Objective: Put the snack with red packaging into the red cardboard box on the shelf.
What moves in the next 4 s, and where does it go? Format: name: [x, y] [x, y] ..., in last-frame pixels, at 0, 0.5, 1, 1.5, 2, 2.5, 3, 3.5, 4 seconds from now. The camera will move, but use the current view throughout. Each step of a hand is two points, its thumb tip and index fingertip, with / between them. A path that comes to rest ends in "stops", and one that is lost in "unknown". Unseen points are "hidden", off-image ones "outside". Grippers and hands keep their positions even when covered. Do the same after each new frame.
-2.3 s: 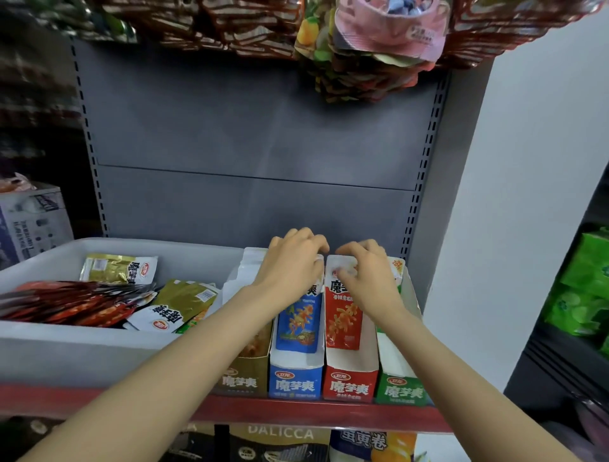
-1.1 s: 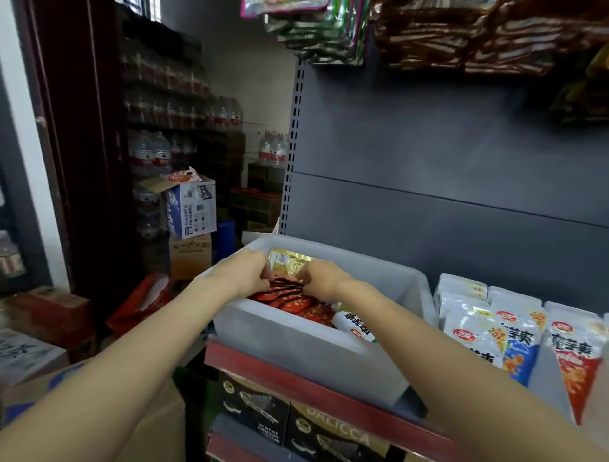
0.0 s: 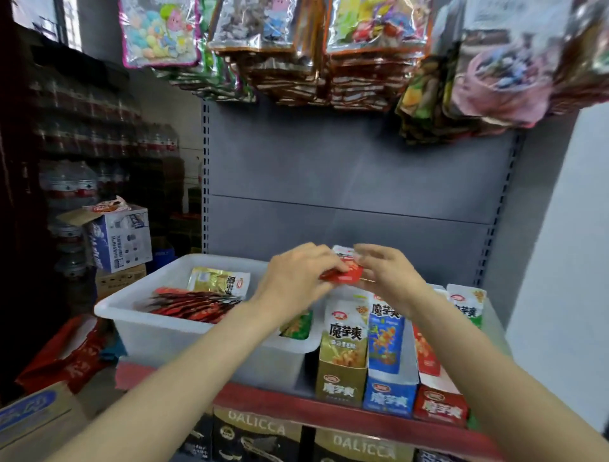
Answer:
red snack packet: [346, 268] [447, 280] [432, 305] [424, 330] [425, 322] stops
red snack packet: hidden hidden hidden hidden hidden hidden [191, 299] [212, 279] [291, 259]
left hand: [346, 281]/[345, 270] [418, 283]/[416, 241] [416, 285]/[423, 266] [406, 283]/[414, 273] [271, 268]/[275, 263] [185, 301]/[179, 298] [183, 303]/[179, 291] [187, 279]/[190, 268] [283, 294]/[288, 274]
right hand: [353, 255]/[349, 248] [452, 280]/[455, 237] [441, 301]/[449, 270] [433, 293]/[428, 283] [300, 277]/[295, 266] [199, 294]/[203, 280] [205, 297]/[202, 297] [227, 265]/[220, 272] [298, 265]/[297, 238]

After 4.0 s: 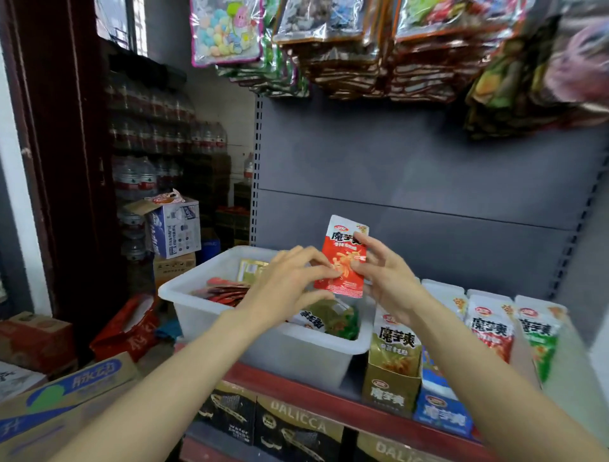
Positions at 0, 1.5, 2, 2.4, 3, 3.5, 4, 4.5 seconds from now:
red snack packet: [344, 256] [494, 346] stops
red snack packet: hidden hidden hidden hidden hidden hidden [266, 272] [365, 260]
left hand: [335, 291]/[339, 271] [476, 319]/[470, 286] [453, 282]/[453, 270] [285, 270]/[287, 268] [238, 294]/[237, 287] [243, 290]/[235, 286] [264, 266]/[261, 268] [354, 264]/[350, 224]
right hand: [350, 262]/[349, 235] [496, 336]/[500, 298] [466, 292]/[457, 274] [321, 276]/[313, 272] [265, 292]/[247, 289] [268, 291]/[253, 293] [272, 254]/[268, 268] [379, 273]/[375, 231]

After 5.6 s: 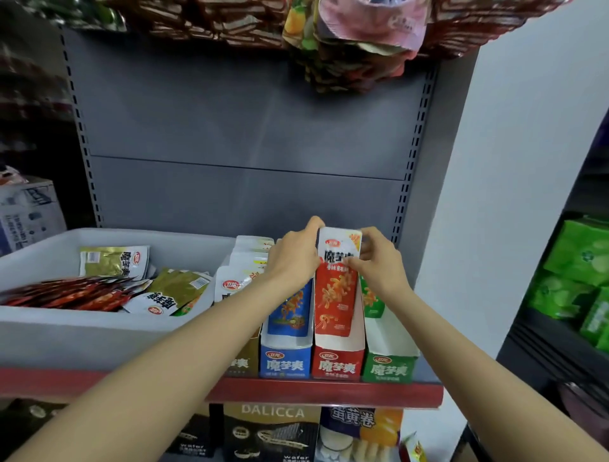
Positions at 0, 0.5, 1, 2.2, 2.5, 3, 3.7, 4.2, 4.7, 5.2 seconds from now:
red snack packet: [337, 275] [334, 297] [334, 297] [334, 297] [334, 297] [334, 297] hidden hidden hidden hidden
red snack packet: hidden hidden hidden [83, 249] [139, 230] [303, 231] [334, 293] [332, 303] stops
left hand: [314, 252]/[323, 230] [304, 236]/[305, 229] [87, 254]/[85, 248] [68, 238]/[73, 237] [130, 240]/[135, 228] [291, 238]/[289, 173] [315, 249]/[318, 241] [275, 231]/[279, 222] [52, 266]/[49, 253] [34, 268]/[46, 269]
right hand: [345, 254]/[351, 235] [325, 250]/[318, 237] [120, 263]/[119, 246] [101, 234]/[87, 258] [156, 242]/[162, 213] [313, 225]/[332, 181] [340, 273]/[343, 240] [295, 250]/[293, 233] [79, 266]/[91, 251] [84, 274]/[82, 277]

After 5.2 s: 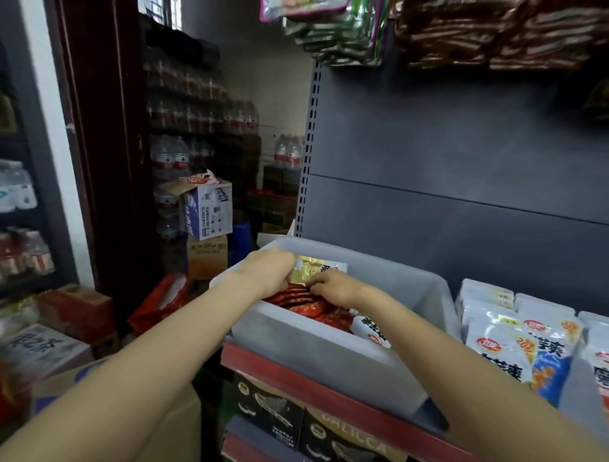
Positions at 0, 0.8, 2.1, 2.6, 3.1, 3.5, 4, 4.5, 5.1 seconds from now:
blue snack packet: hidden [367, 259] [562, 350] [555, 370] stops
red snack packet: hidden hidden hidden hidden hidden [303, 292] [309, 269] [411, 277] outside
left hand: [284, 272]/[288, 274] [365, 292]/[367, 277] [533, 312]/[548, 290] [512, 289]/[513, 281] [306, 273]/[299, 255] [294, 294]/[294, 282] [294, 259]/[297, 258] [413, 279]/[406, 242] outside
right hand: [313, 285]/[305, 285] [373, 278]/[374, 239] [566, 342]/[588, 302] [546, 313]/[537, 292] [320, 283]/[319, 258] [316, 292]/[306, 278] [327, 254]/[333, 259] [428, 263]/[432, 247] outside

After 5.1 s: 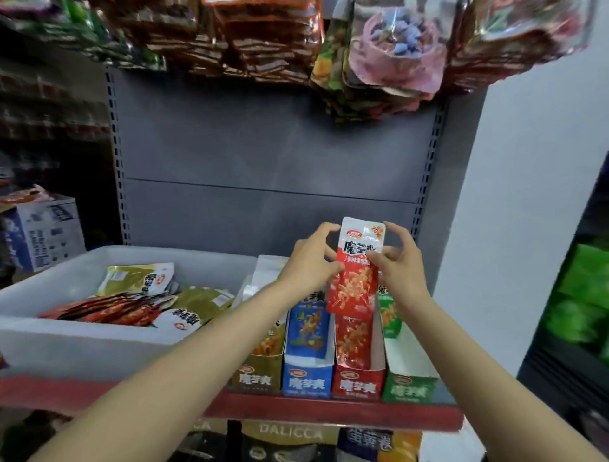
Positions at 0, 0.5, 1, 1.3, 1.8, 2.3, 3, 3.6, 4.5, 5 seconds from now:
red snack packet: [356, 267] [361, 276] [354, 322] [352, 325] [352, 325] [352, 325] [352, 325] [352, 325] hidden hidden
red snack packet: hidden hidden hidden hidden hidden [101, 303] [109, 258] [292, 261] [359, 311] [351, 324]
left hand: [344, 265]/[343, 227] [345, 276]/[341, 271] [338, 282]/[342, 273] [306, 258]/[311, 251] [96, 286]/[88, 273] [96, 295]/[83, 288] [120, 272]/[103, 247] [293, 276]/[284, 244] [349, 284]/[340, 273] [330, 269]/[333, 260]
right hand: [367, 251]/[378, 226] [370, 261]/[381, 239] [363, 292]/[360, 277] [324, 273]/[319, 260] [120, 287]/[123, 279] [121, 294]/[116, 297] [127, 262]/[141, 242] [300, 256]/[315, 217] [358, 309]/[368, 254] [338, 283]/[336, 260]

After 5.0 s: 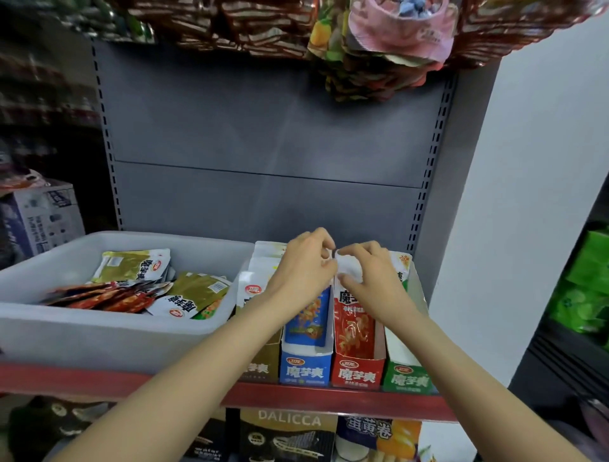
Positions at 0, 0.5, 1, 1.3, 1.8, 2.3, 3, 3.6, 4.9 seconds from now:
red snack packet: hidden hidden [100, 290] [96, 278] [108, 256] [185, 239] [362, 264] [355, 315] [338, 313]
left hand: [330, 256]/[333, 246] [119, 256]/[122, 250] [90, 288]/[83, 280] [66, 264]/[62, 278] [114, 256]/[121, 257] [198, 242]/[188, 201] [348, 260]/[341, 254] [340, 282]/[339, 268] [82, 266]/[67, 276]
right hand: [339, 271]/[336, 247] [150, 260]/[147, 253] [121, 284]/[132, 288] [118, 286]/[129, 273] [153, 246]/[155, 239] [210, 234]/[213, 218] [369, 268]/[376, 263] [362, 287]/[363, 268] [118, 280]/[136, 297]

